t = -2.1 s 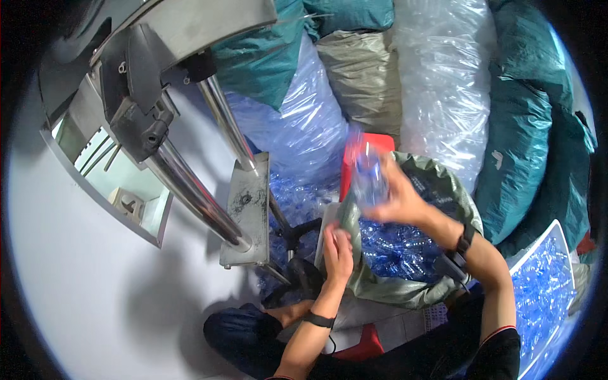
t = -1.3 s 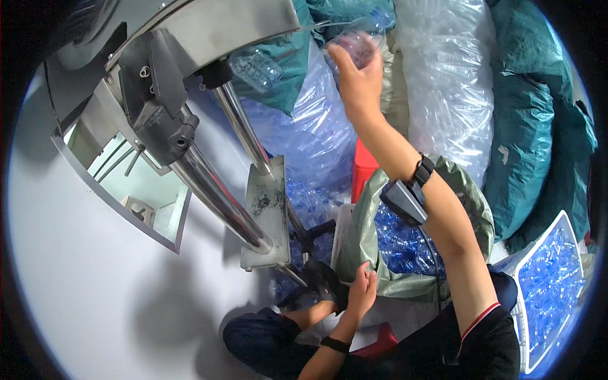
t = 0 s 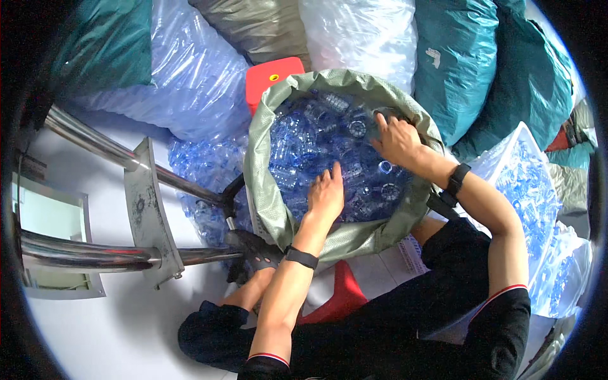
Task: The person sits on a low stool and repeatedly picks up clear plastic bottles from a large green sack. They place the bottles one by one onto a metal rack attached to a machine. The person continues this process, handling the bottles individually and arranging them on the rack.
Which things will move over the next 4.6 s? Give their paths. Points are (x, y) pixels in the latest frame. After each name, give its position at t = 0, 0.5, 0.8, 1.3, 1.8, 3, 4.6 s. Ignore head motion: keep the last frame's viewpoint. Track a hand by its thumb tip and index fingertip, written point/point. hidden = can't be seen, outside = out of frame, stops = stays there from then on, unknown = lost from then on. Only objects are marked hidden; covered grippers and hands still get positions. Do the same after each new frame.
clear plastic bottle: hidden (335, 191) (307, 198) (206, 89) (83, 106) hidden hidden
clear plastic bottle: hidden (392, 155) (362, 175) (197, 17) (73, 60) hidden hidden
left hand: (335, 188)/(333, 165) (332, 199)/(325, 180) (288, 188)/(291, 190) (238, 235)/(250, 225) (244, 245)/(250, 236) (325, 216)/(318, 200) (277, 251)/(252, 234)
right hand: (375, 148)/(383, 121) (399, 172)/(405, 158) (393, 226)/(350, 204) (220, 124)/(199, 60) (97, 121)/(79, 76) (364, 141)/(352, 111) (81, 129)/(67, 79)

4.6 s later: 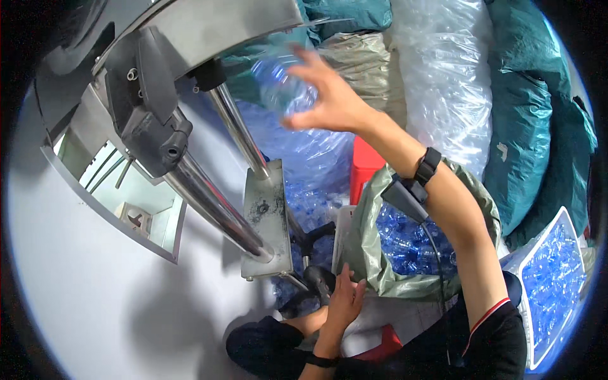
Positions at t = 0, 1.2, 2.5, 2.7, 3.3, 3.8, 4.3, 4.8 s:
clear plastic bottle: (287, 85) (168, 111) hidden hidden hidden hidden hidden hidden
clear plastic bottle: hidden hidden (416, 268) (393, 228) (227, 82) hidden hidden hidden
clear plastic bottle: hidden hidden (387, 249) (376, 195) (315, 61) (220, 87) hidden hidden
left hand: (364, 283)/(346, 265) (393, 269)/(393, 254) (387, 237)/(384, 231) (355, 241)/(350, 220) (330, 274)/(329, 256) (342, 277)/(340, 259) (389, 269)/(387, 257) (396, 245)/(395, 239)
right hand: (285, 122)/(279, 76) (439, 229)/(422, 220) (424, 274)/(402, 265) (392, 252)/(378, 212) (305, 82)/(310, 54) (248, 80)/(272, 50) (415, 226)/(415, 218) (413, 225)/(427, 229)

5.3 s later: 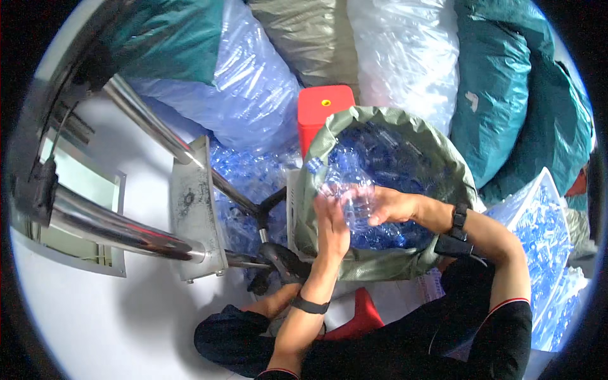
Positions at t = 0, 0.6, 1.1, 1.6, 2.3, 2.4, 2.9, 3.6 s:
clear plastic bottle: (334, 188) (202, 33) (87, 101) hidden hidden hidden hidden hidden
clear plastic bottle: (359, 198) outside outside (84, 99) hidden hidden hidden hidden
clear plastic bottle: hidden hidden hidden hidden (382, 227) (394, 209) (404, 196) (206, 26)
clear plastic bottle: hidden hidden hidden hidden hidden (370, 204) (381, 193) outside
left hand: (329, 199)/(322, 186) (294, 253)/(282, 234) (303, 258)/(289, 240) (308, 258)/(292, 239) (380, 228)/(374, 212) (372, 205)/(369, 197) (384, 209)/(371, 179) (342, 262)/(321, 235)
right hand: (372, 220)/(341, 200) (191, 67)/(197, 10) (196, 8)/outside (276, 185)/(261, 197) (387, 243)/(375, 211) (390, 226)/(387, 206) (414, 178)/(375, 190) (190, 61)/outside

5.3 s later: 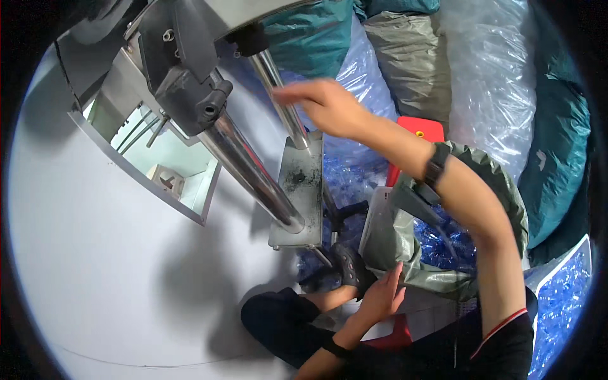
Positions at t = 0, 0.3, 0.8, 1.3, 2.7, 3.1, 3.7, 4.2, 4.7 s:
clear plastic bottle: hidden hidden hidden hidden (382, 3) (342, 26) hidden hidden hidden
clear plastic bottle: hidden hidden hidden hidden (409, 34) (367, 71) (232, 68) hidden hidden
clear plastic bottle: hidden hidden hidden hidden hidden hidden hidden (450, 294) (414, 263)
left hand: (405, 290)/(401, 262) (424, 263)/(431, 250) (407, 280)/(401, 254) (415, 273)/(410, 251) (416, 67)/(395, 27) (385, 87)/(362, 40) (277, 50)/(278, 57) (433, 294)/(451, 265) (420, 280)/(415, 263)
right hand: (305, 107)/(277, 96) (441, 222)/(430, 205) (454, 268)/(444, 253) (453, 274)/(450, 270) (443, 240)/(437, 247) (451, 250)/(445, 252) (456, 274)/(450, 261) (444, 278)/(431, 283) (468, 257)/(460, 241)

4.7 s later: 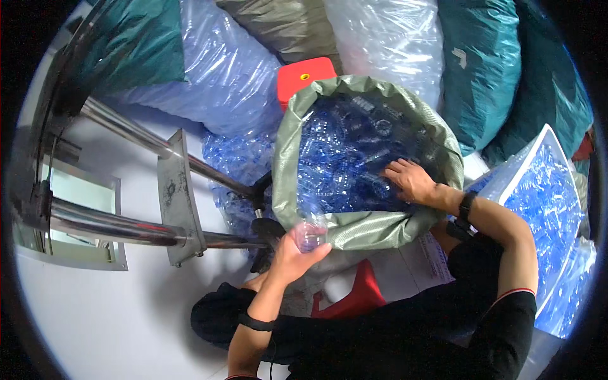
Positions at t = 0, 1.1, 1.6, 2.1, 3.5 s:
clear plastic bottle: (310, 231) (184, 35) (133, 61) (81, 86) hidden
clear plastic bottle: hidden (146, 12) (64, 106) (64, 106) hidden
left hand: (327, 246)/(320, 225) (221, 57)/(183, 22) (164, 49)/(123, 46) (168, 82)/(188, 86) (323, 203)/(312, 164)
right hand: (397, 190)/(380, 175) (389, 163)/(370, 131) (408, 158)/(395, 137) (389, 157)/(387, 135) (345, 181)/(332, 159)

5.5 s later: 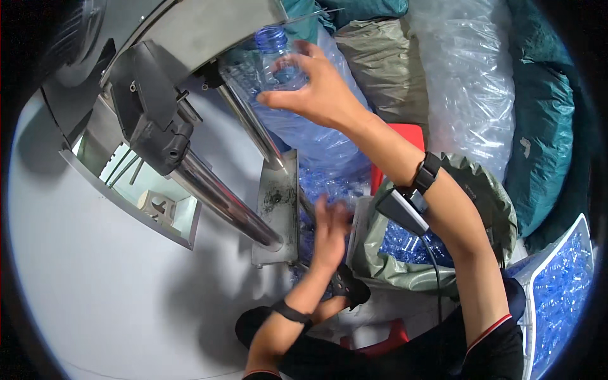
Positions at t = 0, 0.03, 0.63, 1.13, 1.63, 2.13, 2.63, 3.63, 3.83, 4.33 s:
large green woven sack: (433, 226) (433, 226) (433, 226) (433, 226) (433, 226) (437, 235) (423, 226) (419, 237) (418, 237) (422, 229)
clear plastic bottle: (278, 65) (279, 64) (248, 76) hidden hidden hidden hidden hidden hidden hidden
left hand: (337, 205)/(325, 191) (346, 221)/(332, 207) (381, 300)/(366, 282) (383, 306)/(375, 288) (424, 247)/(425, 233) (404, 304)/(413, 282) (364, 282)/(369, 275) (404, 343)/(399, 341) (422, 316)/(419, 311) (427, 262)/(419, 243)
right hand: (268, 99)/(281, 65) (266, 101)/(280, 69) (256, 68)/(277, 43) (289, 157)/(280, 146) (452, 250)/(456, 228) (444, 312)/(443, 294) (449, 275)/(446, 272) (438, 309)/(434, 288) (441, 302)/(434, 287) (454, 257)/(451, 239)

